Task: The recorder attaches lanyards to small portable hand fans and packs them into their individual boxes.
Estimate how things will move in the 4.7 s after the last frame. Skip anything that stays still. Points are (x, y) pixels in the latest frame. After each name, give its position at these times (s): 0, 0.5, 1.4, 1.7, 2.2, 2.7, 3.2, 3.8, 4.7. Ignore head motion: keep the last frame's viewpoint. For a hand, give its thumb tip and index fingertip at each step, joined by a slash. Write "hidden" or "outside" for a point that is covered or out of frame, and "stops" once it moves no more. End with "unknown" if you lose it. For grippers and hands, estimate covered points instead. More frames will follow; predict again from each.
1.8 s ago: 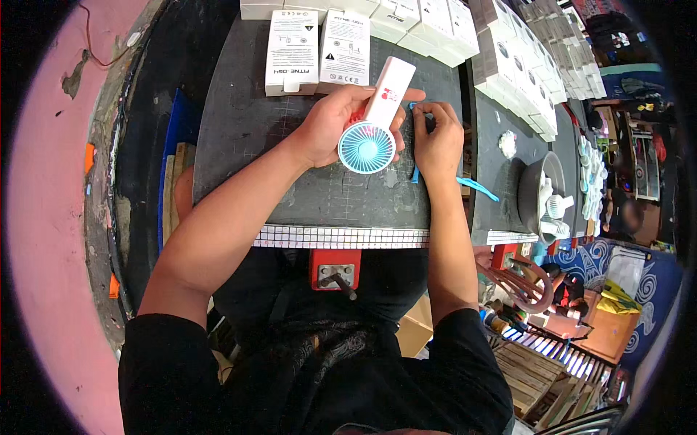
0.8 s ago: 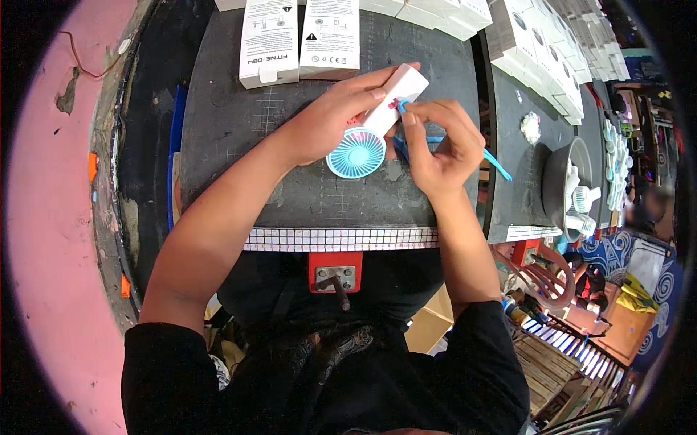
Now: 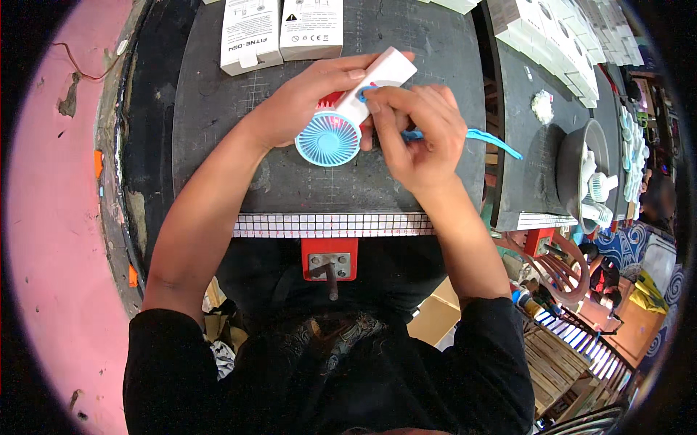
white and blue hand fan: (348, 113) (351, 110) (357, 107) (363, 108) (361, 108) (355, 100) (361, 104) (366, 68) (321, 175)
blue fabric lanyard strip: (415, 135) (478, 135) (485, 137) (489, 138) (488, 138) (433, 110) (417, 104) stops
white Fitne fan box: (311, 24) (311, 24) (311, 24) (311, 24) (311, 24) (311, 24) (311, 24) (311, 24) outside
left hand: (363, 72)/(400, 68) (365, 74)/(398, 58) (369, 71)/(398, 49) (372, 75)/(402, 59) (370, 72)/(399, 50) (359, 58)/(395, 47) (354, 76)/(387, 55) (318, 40)/(364, 25) (346, 27)/outside
right hand: (375, 107)/(372, 97) (377, 99)/(383, 93) (380, 90)/(387, 91) (390, 84)/(397, 86) (389, 86)/(396, 85) (475, 58)/(472, 59) (419, 75)/(423, 37) (414, 75)/(445, 71) (338, 185)/(323, 136)

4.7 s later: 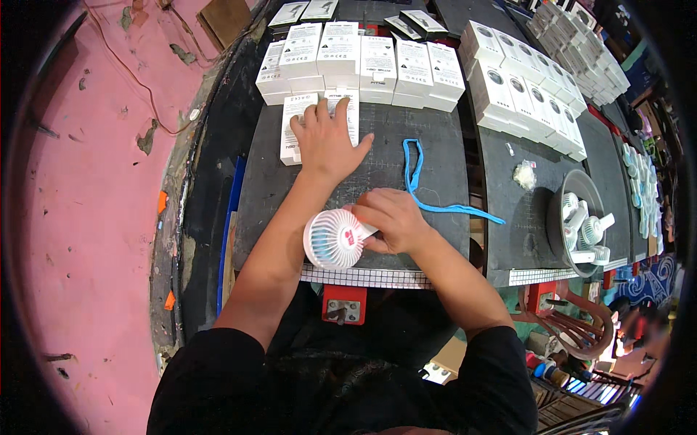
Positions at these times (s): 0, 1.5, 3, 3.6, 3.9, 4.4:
white and blue hand fan: (342, 236) (428, 171) (427, 163) (468, 215) (444, 215) (426, 213)
white Fitne fan box: (343, 114) (354, 149) (358, 164) (359, 157) stops
left hand: (366, 135)/(347, 97) (375, 182)/(347, 115) (383, 187)/(391, 150) (387, 175)/(380, 131) (383, 171)/(374, 129) (385, 177)/(375, 133)
right hand: (353, 244)/(344, 210) (416, 198)/(403, 169) (388, 190)/(406, 158) (410, 201)/(423, 183) (381, 202)/(401, 184) (388, 192)/(398, 180)

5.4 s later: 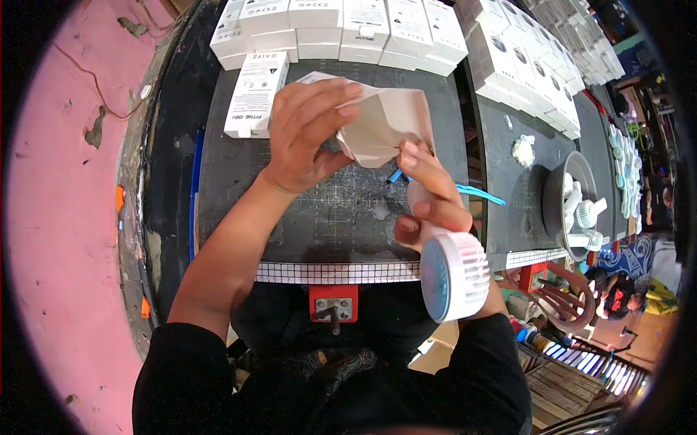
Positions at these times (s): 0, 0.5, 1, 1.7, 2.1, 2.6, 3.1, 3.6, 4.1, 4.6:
white and blue hand fan: (449, 263) (481, 134) (472, 132) (508, 194) (482, 139) (455, 161) (421, 135) (405, 123) (391, 122) (380, 118)
white Fitne fan box: (362, 117) (355, 112) (340, 102) (355, 102) (359, 102) (360, 102) (357, 104) (353, 104) (350, 105) (351, 111)
left hand: (371, 153)/(360, 105) (364, 144)/(349, 106) (356, 134)/(333, 92) (364, 131)/(356, 91) (361, 127)/(359, 88) (366, 136)/(379, 101) (366, 137)/(378, 105) (361, 137)/(380, 97) (357, 134)/(377, 95) (361, 139)/(372, 100)
right hand: (384, 211)/(416, 201) (465, 156)/(465, 114) (455, 158)/(453, 111) (502, 210)/(495, 119) (525, 177)/(480, 85) (425, 181)/(549, 166) (391, 152)/(474, 128) (382, 143)/(438, 110) (385, 145)/(418, 108) (381, 145)/(394, 114)

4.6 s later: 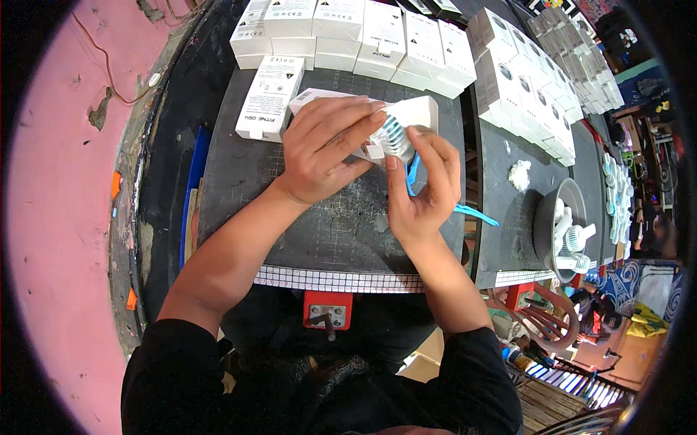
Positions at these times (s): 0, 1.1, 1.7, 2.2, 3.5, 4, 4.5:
white and blue hand fan: (392, 135) (389, 140) (392, 165) hidden hidden hidden hidden
white Fitne fan box: (365, 125) (387, 144) (396, 158) (393, 162) stops
left hand: (370, 152)/(388, 117) (394, 175)/(388, 120) (396, 185)/(400, 171) (400, 189)/(391, 162) (392, 179)/(404, 133) (391, 182)/(401, 140) (402, 193)/(403, 123)
right hand: (389, 160)/(406, 132) (409, 155)/(438, 132) (417, 187)/(443, 158) (413, 169)/(422, 158) (412, 168)/(418, 158) stops

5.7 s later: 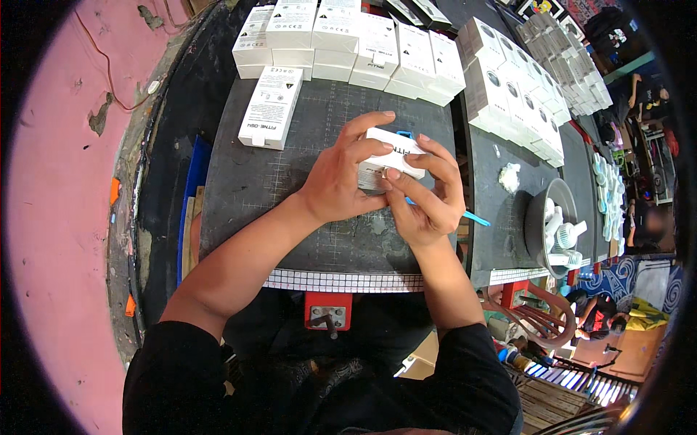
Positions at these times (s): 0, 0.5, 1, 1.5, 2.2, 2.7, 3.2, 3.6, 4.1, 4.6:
white Fitne fan box: (389, 160) (356, 154) (523, 99) (583, 139) (556, 137) (563, 141) stops
white and blue hand fan: hidden (573, 235) (573, 235) (573, 235) (573, 235) (573, 235) (574, 238) (594, 224) (379, 140) (376, 156)
left hand: (397, 189)/(389, 146) (382, 178)/(343, 123) (364, 176)/(332, 81) (383, 208)/(403, 138) (380, 218)/(402, 151) (383, 218)/(406, 155) (396, 210)/(414, 156) (399, 193)/(408, 146) (384, 165)/(363, 93) (387, 177)/(386, 120)
right hand: (379, 180)/(390, 172) (397, 176)/(416, 128) (506, 137)/(532, 108) (580, 143)/(591, 153) (557, 151)/(560, 147) (578, 168)/(585, 165) (573, 221)/(572, 225) (599, 198)/(605, 195) (408, 140)/(409, 146) (386, 174)/(397, 149)

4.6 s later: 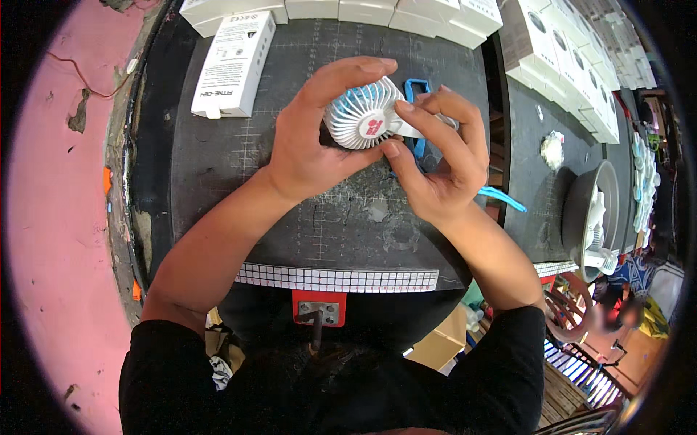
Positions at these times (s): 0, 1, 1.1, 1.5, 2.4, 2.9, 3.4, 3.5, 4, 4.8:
white and blue hand fan: (376, 115) (388, 122) (390, 123) (390, 120) (388, 115) (398, 102) (390, 103) stops
left hand: (388, 147)/(375, 67) (389, 141)/(404, 70) (389, 141)/(407, 71) (396, 148)/(402, 66) (393, 140)/(392, 63) (387, 137)/(400, 61) (396, 151)/(384, 88) (399, 159)/(381, 93) (403, 156)/(381, 91) (374, 134)/(383, 90)
right hand: (385, 145)/(397, 110) (394, 147)/(398, 135) (391, 150)/(396, 137) (389, 148)/(400, 134) (387, 146)/(395, 138) (396, 148)/(398, 139) (385, 158)/(398, 158) (380, 163)/(398, 163) (376, 170)/(386, 167) (385, 149)/(398, 130)

